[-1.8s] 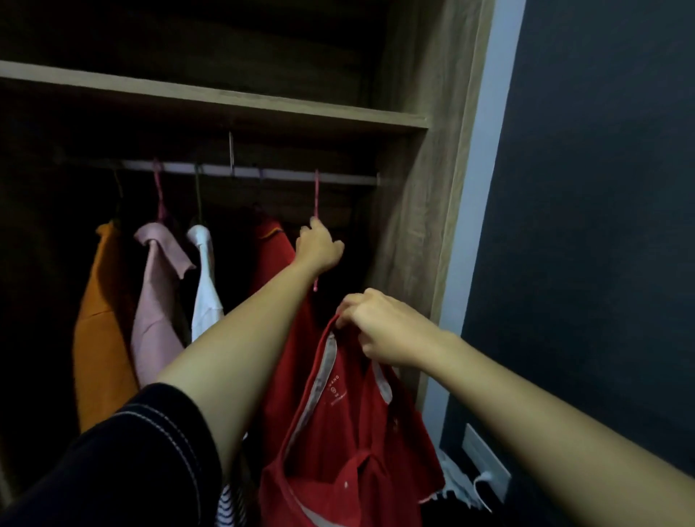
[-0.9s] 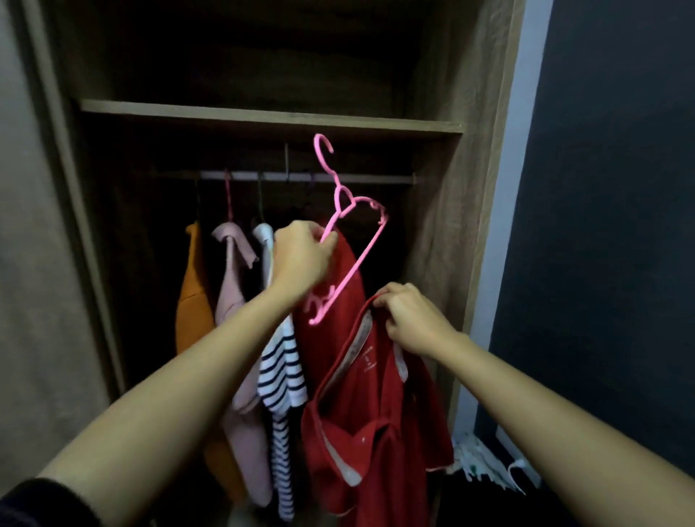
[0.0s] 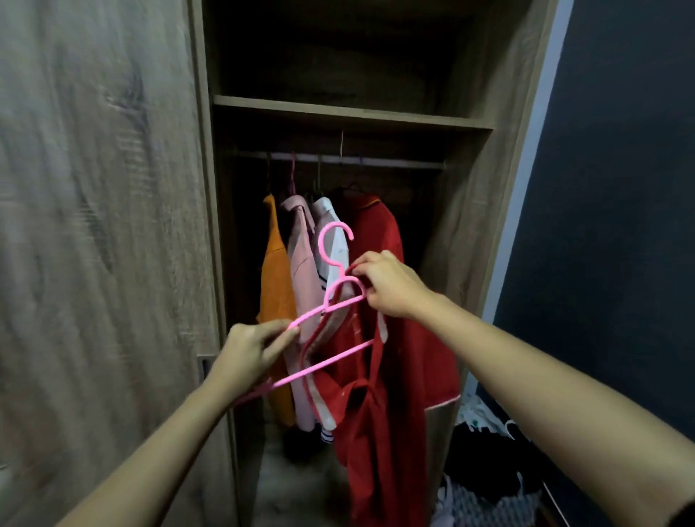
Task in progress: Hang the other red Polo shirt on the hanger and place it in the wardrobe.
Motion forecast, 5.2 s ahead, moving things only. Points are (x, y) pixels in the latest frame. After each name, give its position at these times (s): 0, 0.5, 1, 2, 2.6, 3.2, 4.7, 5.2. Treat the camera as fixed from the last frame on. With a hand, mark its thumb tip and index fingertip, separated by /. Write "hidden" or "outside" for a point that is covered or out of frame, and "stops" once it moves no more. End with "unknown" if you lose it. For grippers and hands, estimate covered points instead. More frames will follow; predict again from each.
red polo shirt with white trim: (391, 407) (386, 406) (392, 428) (356, 413) (321, 394) (325, 415) (431, 280) (415, 263)
pink plastic hanger: (342, 306) (322, 280) (378, 291) (379, 272) (307, 239) (356, 274) (413, 199) (396, 197)
left hand: (302, 329)/(295, 330) (283, 349)/(280, 330) (276, 387)/(282, 366) (294, 301)/(272, 270) (227, 266)/(226, 264) (293, 287)/(276, 285) (388, 231)/(386, 214) (390, 230)/(388, 207)
right hand: (368, 288)/(353, 276) (337, 254)/(364, 267) (391, 273)/(411, 285) (401, 252)/(400, 261) (464, 302)/(452, 307) (361, 278)/(360, 272) (415, 216)/(407, 205) (392, 207)/(387, 199)

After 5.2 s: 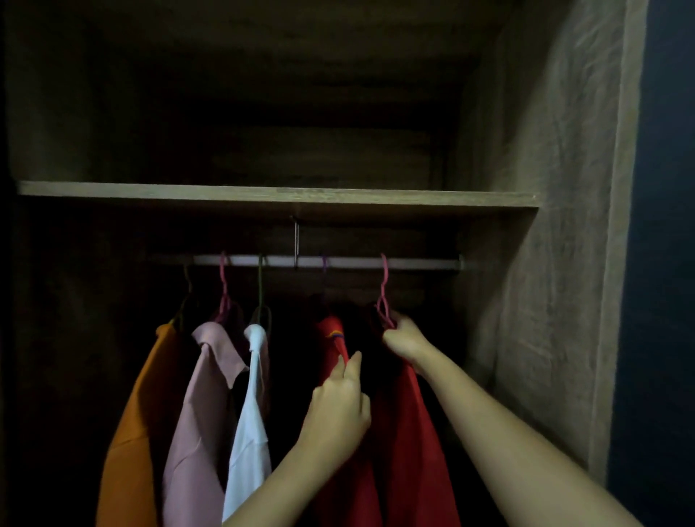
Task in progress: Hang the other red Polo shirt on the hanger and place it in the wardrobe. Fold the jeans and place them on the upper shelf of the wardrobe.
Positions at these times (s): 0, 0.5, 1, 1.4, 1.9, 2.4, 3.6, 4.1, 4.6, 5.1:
red polo shirt with white trim: (415, 456) (420, 510) stops
left hand: (360, 389)/(359, 341) (351, 416)/(333, 356) outside unknown
right hand: (376, 334)/(369, 319) (378, 343)/(393, 308) outside unknown

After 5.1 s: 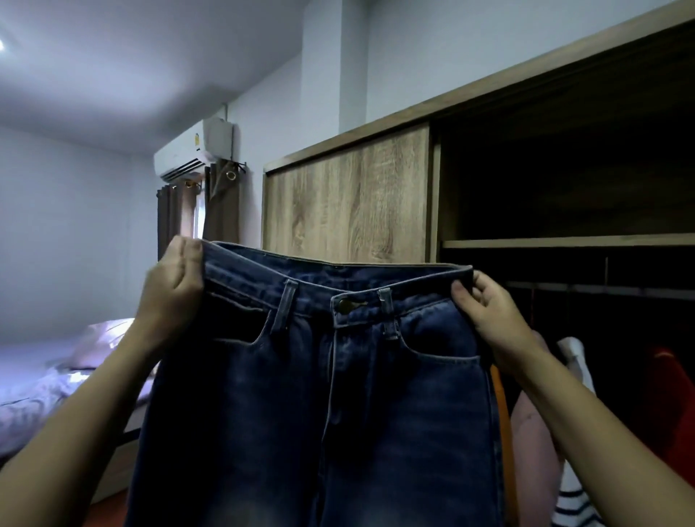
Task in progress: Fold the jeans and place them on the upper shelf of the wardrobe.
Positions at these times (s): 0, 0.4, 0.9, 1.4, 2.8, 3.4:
blue jeans: (326, 413) (336, 404) (356, 403) (346, 414) (353, 495) outside
left hand: (200, 243)/(209, 265) (266, 247)/(274, 269) (336, 247)/(346, 259) (302, 240)/(317, 245) (317, 289)/(312, 280) (311, 457)/(322, 473)
right hand: (444, 279)/(438, 282) (409, 275)/(382, 289) (405, 253)/(342, 265) (392, 315)/(393, 295) (429, 454)/(420, 462) (469, 488)/(456, 472)

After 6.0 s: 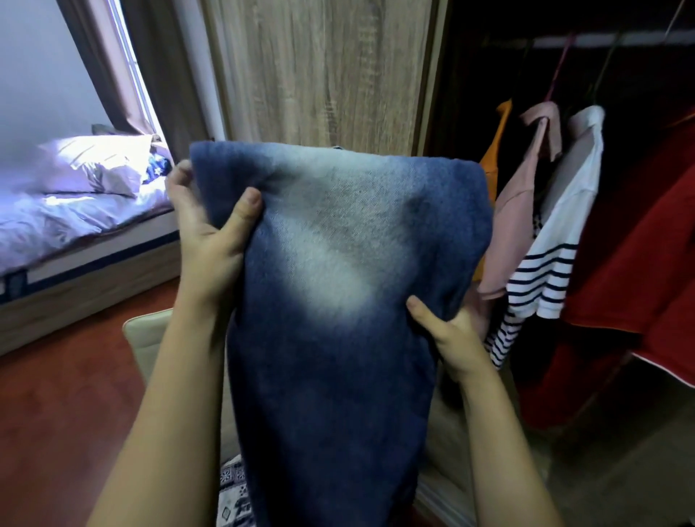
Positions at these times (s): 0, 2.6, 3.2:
blue jeans: (337, 321) (351, 403) (374, 385)
left hand: (256, 188)/(220, 169) (294, 358)/(278, 291) (302, 317)/(263, 273)
right hand: (403, 298)/(404, 288) (433, 306)/(411, 313) (454, 294)/(417, 289)

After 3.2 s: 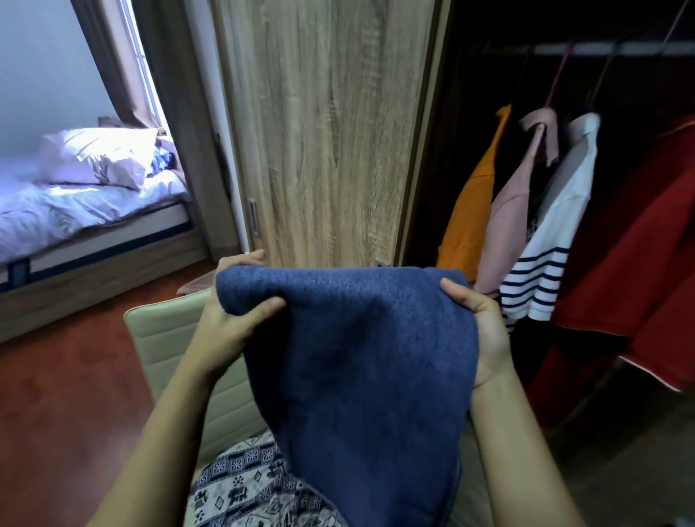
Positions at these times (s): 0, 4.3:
blue jeans: (364, 375) (339, 347)
left hand: (298, 308)/(262, 265) (267, 315)/(265, 290)
right hand: (443, 290)/(408, 285) (411, 303)/(443, 284)

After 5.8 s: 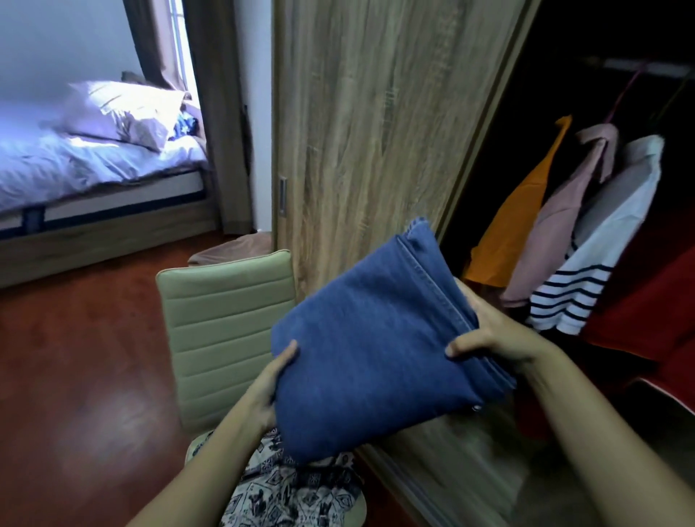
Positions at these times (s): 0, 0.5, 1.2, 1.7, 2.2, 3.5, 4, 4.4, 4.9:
blue jeans: (380, 348) (375, 342) (391, 355) (402, 366) (505, 280) outside outside outside outside
left hand: (313, 352)/(326, 358) (331, 355)/(323, 308) unknown
right hand: (449, 365)/(422, 283) (439, 356)/(451, 321) unknown

